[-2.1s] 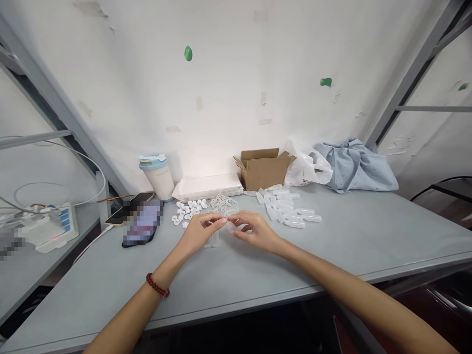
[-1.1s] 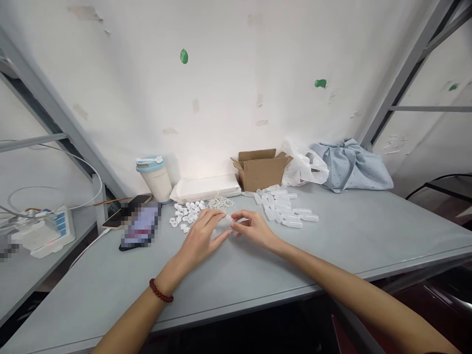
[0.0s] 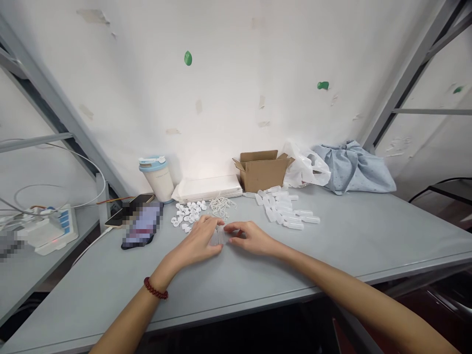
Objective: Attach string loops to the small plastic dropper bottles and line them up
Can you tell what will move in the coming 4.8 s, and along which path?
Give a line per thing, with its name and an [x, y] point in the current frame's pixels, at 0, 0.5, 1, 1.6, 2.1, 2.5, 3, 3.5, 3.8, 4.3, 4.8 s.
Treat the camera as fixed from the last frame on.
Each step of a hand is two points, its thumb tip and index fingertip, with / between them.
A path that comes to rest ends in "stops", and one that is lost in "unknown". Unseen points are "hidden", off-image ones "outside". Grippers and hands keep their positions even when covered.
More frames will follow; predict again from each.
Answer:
small translucent dropper bottle: hidden hidden hidden hidden hidden hidden hidden [270, 211] [263, 210] [233, 228] [231, 231]
thin white string loop: hidden hidden hidden hidden hidden [222, 214] [212, 215] [211, 212] [214, 214] [223, 220] [223, 222]
left hand: [219, 244]/[225, 229] [219, 245]/[225, 231] [224, 232]/[223, 226] [214, 213]/[212, 216] [215, 219]/[215, 207] [220, 222]/[224, 213] [210, 212]/[212, 213] [211, 210]/[212, 212] [215, 211]/[215, 215] [222, 216]/[222, 221] [222, 215]/[222, 220]
right hand: [231, 240]/[221, 233] [231, 242]/[222, 235] [232, 229]/[227, 217] [228, 223]/[221, 216] [241, 206]/[228, 207] [242, 211]/[228, 214] [245, 207]/[239, 208] [275, 208]/[274, 208] [264, 214]/[264, 210] [235, 233]/[231, 226] [233, 238]/[229, 232]

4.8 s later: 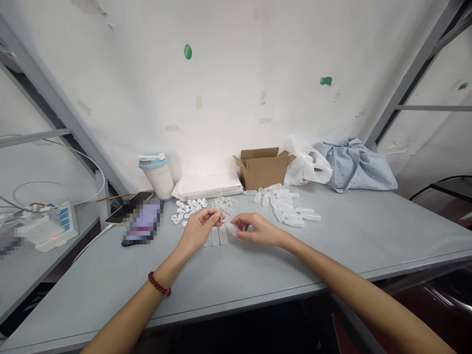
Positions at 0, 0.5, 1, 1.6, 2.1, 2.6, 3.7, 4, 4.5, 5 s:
small translucent dropper bottle: hidden hidden hidden hidden hidden hidden [273, 203] [267, 206] [257, 205] [251, 205]
thin white string loop: hidden hidden hidden hidden hidden hidden hidden [228, 204] [221, 191] [220, 190]
left hand: [222, 212]/[223, 217] [224, 216]/[226, 221] [228, 223]/[226, 221] [237, 239]/[238, 221] [233, 239]/[235, 226] [230, 240]/[233, 225] [219, 212]/[224, 210] [230, 208]/[233, 208] [222, 183]/[223, 185] [223, 183]/[222, 186]
right hand: [234, 235]/[230, 229] [234, 234]/[229, 224] [234, 234]/[229, 223] [232, 229]/[236, 222] [234, 228]/[233, 230] [234, 231]/[231, 230] [279, 210]/[279, 208] [274, 217]/[273, 214] [258, 209]/[258, 207] [253, 210]/[251, 206]

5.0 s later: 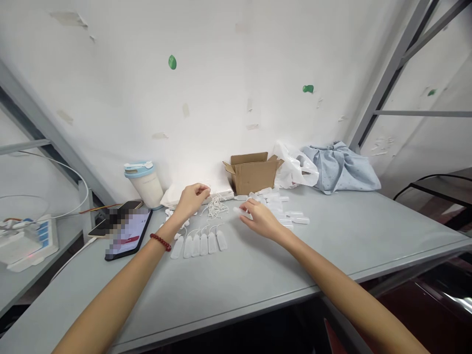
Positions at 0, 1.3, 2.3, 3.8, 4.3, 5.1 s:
small translucent dropper bottle: [240, 211] [226, 225] [225, 222] [225, 239] stops
thin white string loop: [209, 198] [222, 219] [222, 216] hidden [224, 227] hidden
left hand: [212, 190]/[211, 193] [225, 223]/[222, 221] [227, 224]/[223, 214] [225, 249]/[228, 234] [203, 217]/[208, 214] [218, 221]/[221, 226]
right hand: [242, 217]/[241, 213] [230, 231]/[227, 225] [229, 225]/[223, 218] [230, 238]/[226, 237] [230, 233]/[229, 231] [252, 209]/[244, 204]

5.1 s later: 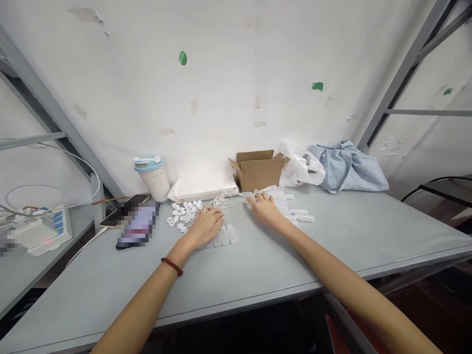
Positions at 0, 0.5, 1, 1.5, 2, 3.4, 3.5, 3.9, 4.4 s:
small translucent dropper bottle: hidden hidden [258, 199] [256, 205] [241, 212] [237, 215] [237, 216] [234, 217] [232, 213]
left hand: [223, 216]/[226, 221] [225, 218]/[226, 224] [225, 212]/[228, 219] [209, 193]/[221, 201] [223, 211]/[222, 210] [234, 215]/[233, 215] [233, 213]/[233, 216] [235, 216]/[233, 217] [230, 214]/[229, 206]
right hand: [256, 206]/[248, 200] [255, 208]/[251, 203] [263, 207]/[255, 200] [259, 209]/[253, 207] [244, 215]/[240, 210] [239, 218]/[236, 212] [239, 218]/[236, 212] [236, 220]/[234, 213] [236, 218]/[230, 210]

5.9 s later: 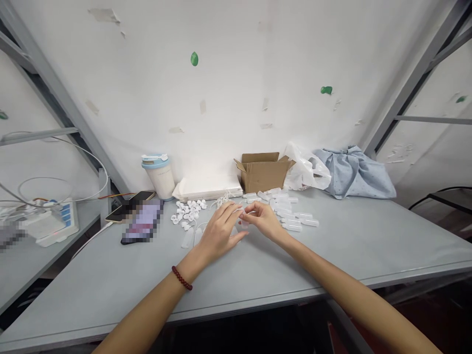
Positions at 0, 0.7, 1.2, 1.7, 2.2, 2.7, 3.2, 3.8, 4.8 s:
small translucent dropper bottle: [242, 220] [243, 231] [241, 232] stops
left hand: [246, 230]/[248, 213] [248, 238]/[245, 229] [246, 241]/[243, 228] [244, 242]/[244, 226] [231, 213]/[235, 214] [226, 213]/[228, 208] [233, 212]/[237, 214] [234, 209]/[237, 207] [214, 191]/[238, 206]
right hand: [241, 214]/[247, 214] [239, 226]/[245, 225] [243, 223]/[243, 226] [243, 225]/[244, 226] [248, 217]/[247, 220] [267, 208]/[252, 196] [260, 208]/[249, 206] [252, 211]/[243, 205] [252, 200]/[253, 201]

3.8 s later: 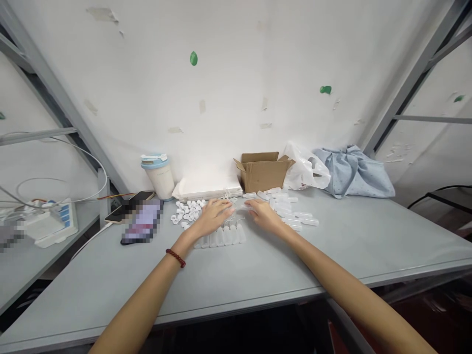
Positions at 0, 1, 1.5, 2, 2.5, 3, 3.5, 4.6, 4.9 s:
small translucent dropper bottle: [246, 207] [246, 203] [245, 208] [241, 216] [242, 216] [241, 216] [238, 215] [243, 217] [243, 217]
thin white string loop: [233, 207] [237, 210] [237, 216] [235, 220] [237, 216] [237, 215] [233, 211] hidden hidden
left hand: [234, 208]/[236, 206] [214, 191]/[238, 205] [226, 199]/[239, 208] [238, 215]/[237, 216] [240, 215]/[239, 215] [241, 215]/[242, 214] [237, 213]/[238, 209] [245, 227]/[246, 212] [246, 228]/[248, 212]
right hand: [252, 211]/[243, 205] [252, 200]/[252, 201] [246, 206]/[248, 205] [240, 220]/[243, 214] [239, 221]/[243, 215] [237, 221]/[241, 214] [240, 216]/[234, 212] [238, 214]/[244, 212] [239, 216]/[245, 215]

